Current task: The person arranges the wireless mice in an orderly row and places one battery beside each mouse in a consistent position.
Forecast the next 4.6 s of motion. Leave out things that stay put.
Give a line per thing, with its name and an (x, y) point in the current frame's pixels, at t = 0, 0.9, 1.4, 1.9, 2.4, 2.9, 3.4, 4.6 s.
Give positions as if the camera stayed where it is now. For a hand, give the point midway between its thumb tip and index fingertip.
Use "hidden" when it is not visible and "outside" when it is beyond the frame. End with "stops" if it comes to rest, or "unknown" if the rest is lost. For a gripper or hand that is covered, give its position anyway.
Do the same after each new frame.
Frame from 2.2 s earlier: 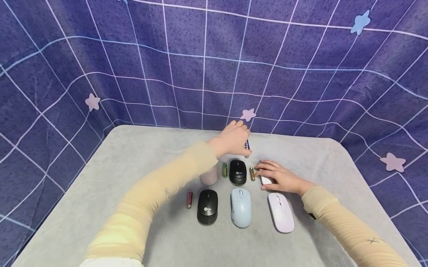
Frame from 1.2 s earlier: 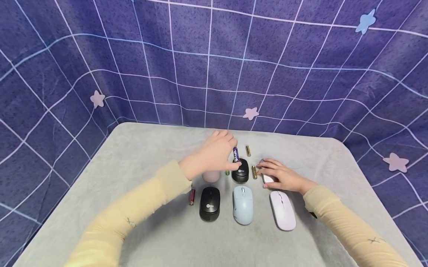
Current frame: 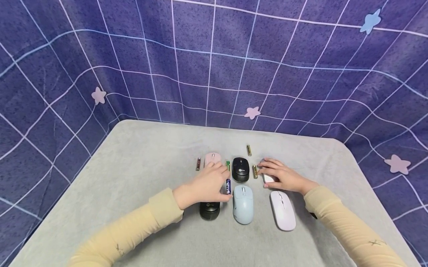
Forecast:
blue battery: (228, 186) (227, 197) stops
left hand: (225, 188) (225, 198) (225, 197) (226, 184) (231, 165) (236, 151) (242, 139) (245, 135)

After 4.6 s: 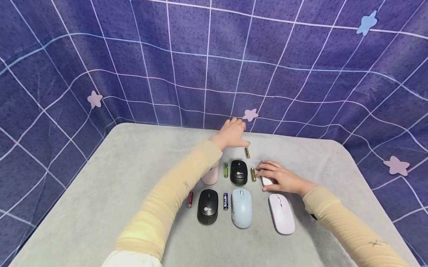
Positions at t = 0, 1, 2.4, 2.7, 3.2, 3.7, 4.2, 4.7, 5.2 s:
gold battery: (247, 152) (248, 151) (251, 150) (253, 148) (255, 148) (258, 156) (261, 174) (262, 192) (263, 207)
left hand: (242, 137) (244, 151) (245, 151) (247, 148) (250, 149) (254, 157) (256, 174) (258, 190) (258, 207)

